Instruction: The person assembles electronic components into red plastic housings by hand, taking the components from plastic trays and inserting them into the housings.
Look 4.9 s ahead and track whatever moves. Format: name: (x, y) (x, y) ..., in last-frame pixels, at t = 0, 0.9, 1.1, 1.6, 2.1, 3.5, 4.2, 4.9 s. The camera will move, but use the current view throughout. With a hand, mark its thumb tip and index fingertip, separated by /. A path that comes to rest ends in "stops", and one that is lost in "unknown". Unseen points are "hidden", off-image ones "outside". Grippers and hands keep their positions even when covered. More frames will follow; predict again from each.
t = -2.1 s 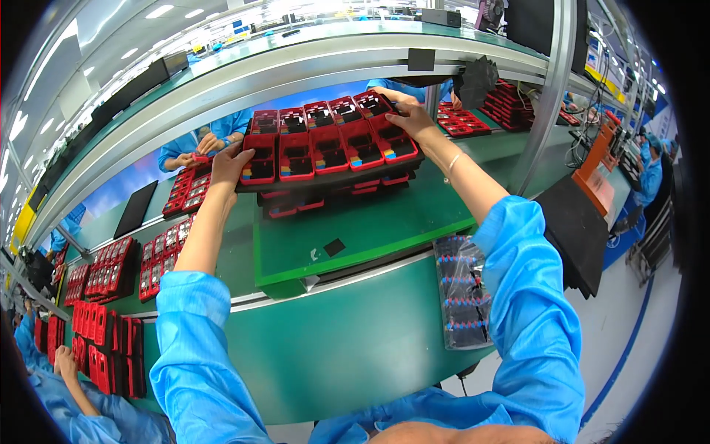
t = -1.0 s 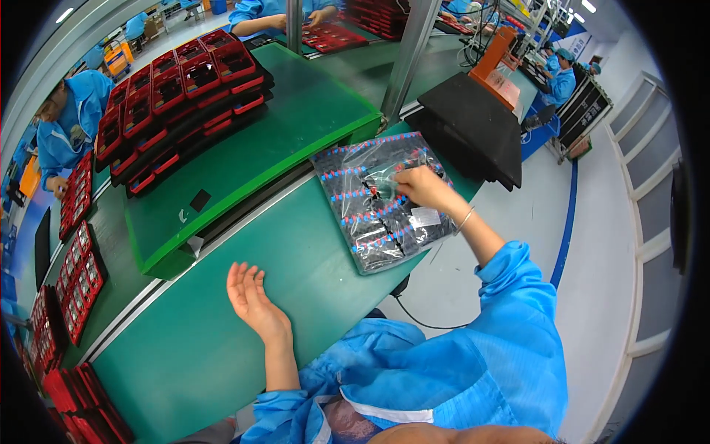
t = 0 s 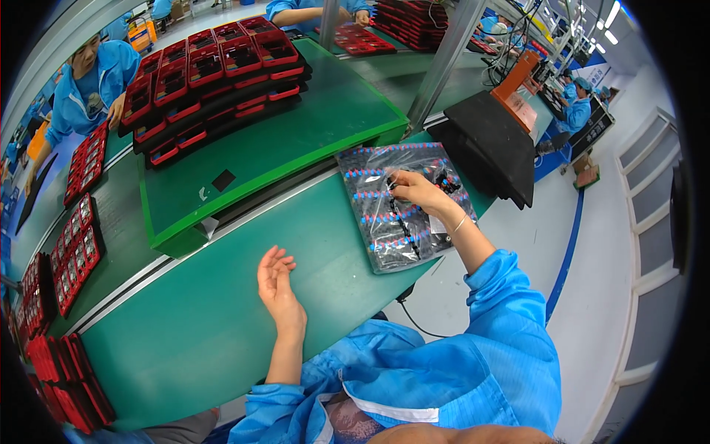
stack of black keypads: hidden hidden hidden hidden (397, 179) (342, 232) (287, 307) (284, 302)
right hand: (391, 193)/(381, 172) (370, 195)/(387, 179) (372, 195)/(388, 181) (380, 192)/(389, 181) (368, 193)/(387, 183) (353, 254)/(346, 209) (291, 306)/(272, 276) (297, 318)/(273, 274)

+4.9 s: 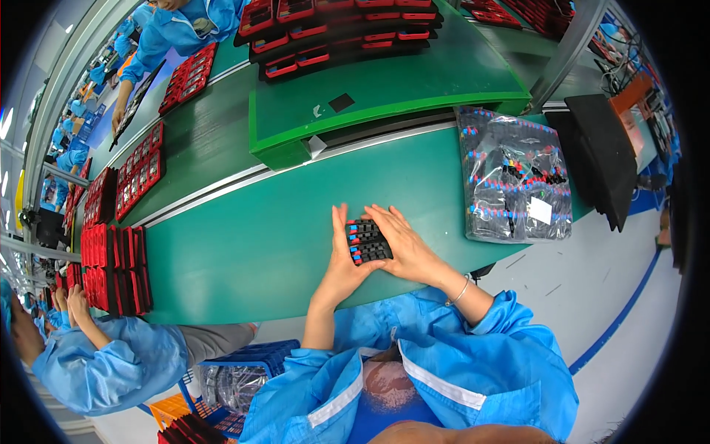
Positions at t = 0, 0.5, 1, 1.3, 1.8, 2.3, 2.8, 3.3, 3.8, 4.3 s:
stack of black keypads: (368, 241) (370, 213) (353, 182) (351, 188) (346, 191) (345, 191) (343, 186) (333, 209) (326, 339) (289, 354)
black foam tray of ten red housings: hidden hidden hidden hidden hidden hidden (86, 257) (86, 257) (86, 257) (205, 255)
left hand: (387, 263)/(332, 207) (371, 229)/(354, 177) (350, 183)/(349, 166) (350, 188)/(348, 170) (345, 190)/(345, 174) (342, 190)/(344, 175) (339, 186)/(343, 166) (330, 215)/(329, 185) (327, 352)/(331, 313) (285, 370)/(284, 329)
right hand: (375, 261)/(367, 209) (362, 240)/(372, 185) (345, 201)/(358, 160) (345, 206)/(358, 159) (371, 183)/(383, 179) (380, 160)/(377, 170) (373, 164)/(369, 176) (373, 167)/(368, 178) (313, 243)/(312, 236) (270, 229)/(277, 234)

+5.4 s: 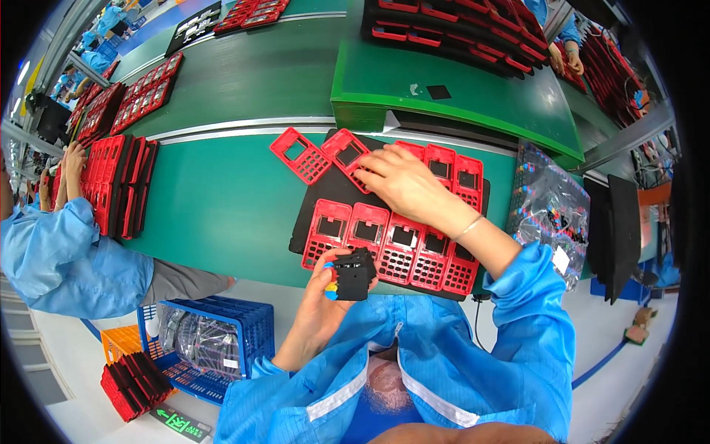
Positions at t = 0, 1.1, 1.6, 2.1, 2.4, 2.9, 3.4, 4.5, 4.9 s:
stack of black keypads: (349, 276) (298, 281) (298, 262) (296, 255) (299, 257) stops
red plastic housing: (300, 155) (329, 171) (341, 185) stops
red plastic housing: (351, 159) (377, 185) stops
black keypad with colored keys: hidden hidden hidden (314, 222) (343, 204) stops
left hand: (329, 269)/(343, 252) (285, 271)/(299, 256) (271, 253)/(290, 240) (270, 249)/(289, 238) (275, 250)/(292, 241) (275, 251)/(292, 240) (273, 248)/(292, 237) (279, 250)/(288, 238) (282, 249)/(290, 237)
right hand: (378, 186)/(364, 171) (325, 212)/(326, 209) (313, 248)/(305, 228) (328, 229)/(323, 215) (346, 204)/(347, 193) (356, 219)/(343, 206) (353, 220)/(341, 205) (389, 223)/(378, 209) (402, 211)/(388, 202)

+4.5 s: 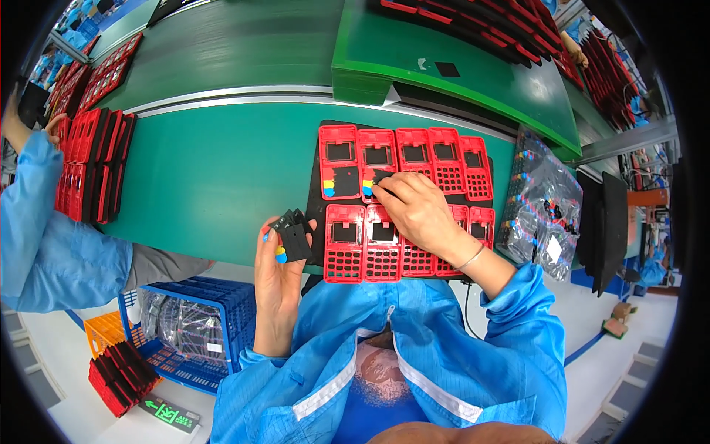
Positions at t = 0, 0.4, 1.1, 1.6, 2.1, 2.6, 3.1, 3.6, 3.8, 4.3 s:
stack of black keypads: (291, 238) (293, 238) (302, 236) (310, 229) (310, 230) (310, 231) (314, 232) (335, 236) (346, 239) (363, 243)
black keypad with colored keys: hidden hidden hidden (367, 215) (418, 184) (417, 185) (420, 184) stops
left hand: (269, 231)/(278, 217) (271, 230)/(281, 217) (280, 227)/(291, 213) (294, 228)/(300, 213) (294, 228)/(300, 215) (294, 229)/(300, 215) (298, 229)/(305, 215) (304, 230)/(325, 214) (318, 233)/(337, 217) (345, 241)/(351, 224)
right hand: (388, 204)/(378, 188) (402, 191)/(388, 180) (387, 197)/(373, 182) (380, 221)/(377, 199) (422, 181)/(419, 165) (419, 192)/(409, 180) (398, 197)/(391, 185) (370, 227)/(361, 208) (370, 263)/(354, 242) (382, 267)/(367, 247)

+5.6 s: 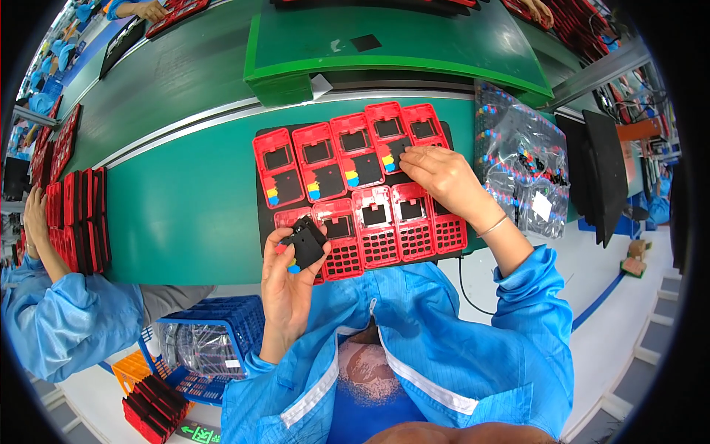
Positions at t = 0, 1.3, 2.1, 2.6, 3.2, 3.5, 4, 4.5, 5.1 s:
stack of black keypads: (303, 244) (331, 235) (329, 236) (319, 239) (287, 266) (261, 284) (278, 291) (275, 291) (294, 295)
black keypad with colored keys: hidden hidden hidden hidden hidden (286, 265) (300, 266) (297, 269) (303, 267)
left hand: (290, 246)/(289, 230) (320, 239)/(320, 222) (316, 242)/(315, 226) (302, 242)/(307, 225) (269, 270)/(273, 242) (259, 287)/(249, 262) (277, 295)/(268, 273) (273, 296)/(265, 276) (281, 297)/(283, 278)
right hand: (417, 178)/(406, 164) (441, 171)/(435, 161) (447, 173)/(431, 158) (444, 165)/(431, 150) (307, 275)/(291, 266) (314, 270)/(307, 263) (324, 296)/(305, 277) (315, 285)/(298, 261) (324, 315)/(314, 306)

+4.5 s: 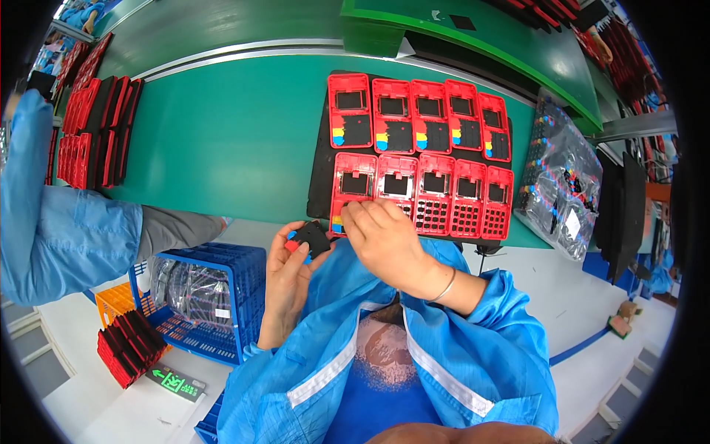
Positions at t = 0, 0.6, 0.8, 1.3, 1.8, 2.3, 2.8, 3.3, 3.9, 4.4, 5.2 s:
stack of black keypads: (308, 240) (334, 246) (329, 244) (330, 242) (371, 258) (386, 259) hidden hidden hidden hidden hidden
black keypad with colored keys: hidden hidden (388, 229) (393, 221) (398, 217) stops
black keypad with colored keys: hidden hidden hidden hidden hidden hidden (423, 227) (426, 218) hidden hidden (413, 211)
black keypad with colored keys: hidden hidden hidden hidden hidden hidden (380, 245) (381, 244) (447, 217) (461, 224) hidden
left hand: (305, 244)/(301, 221) (316, 245)/(322, 227) (321, 243)/(321, 219) (320, 242)/(324, 220) (356, 259)/(369, 233) (368, 254)/(387, 237) (358, 244)/(372, 226) (362, 244)/(374, 224) (421, 250)/(423, 208) (424, 247)/(435, 213) (454, 245)/(469, 214)
right hand: (357, 241)/(346, 210) (363, 273)/(358, 261) (397, 236)/(397, 225) (407, 237)/(401, 218) (390, 268)/(382, 244) (410, 276)/(404, 254) (442, 253)/(437, 235) (442, 242)/(437, 226) (463, 226)/(464, 210) (467, 225)/(470, 209) (569, 171)/(572, 162)

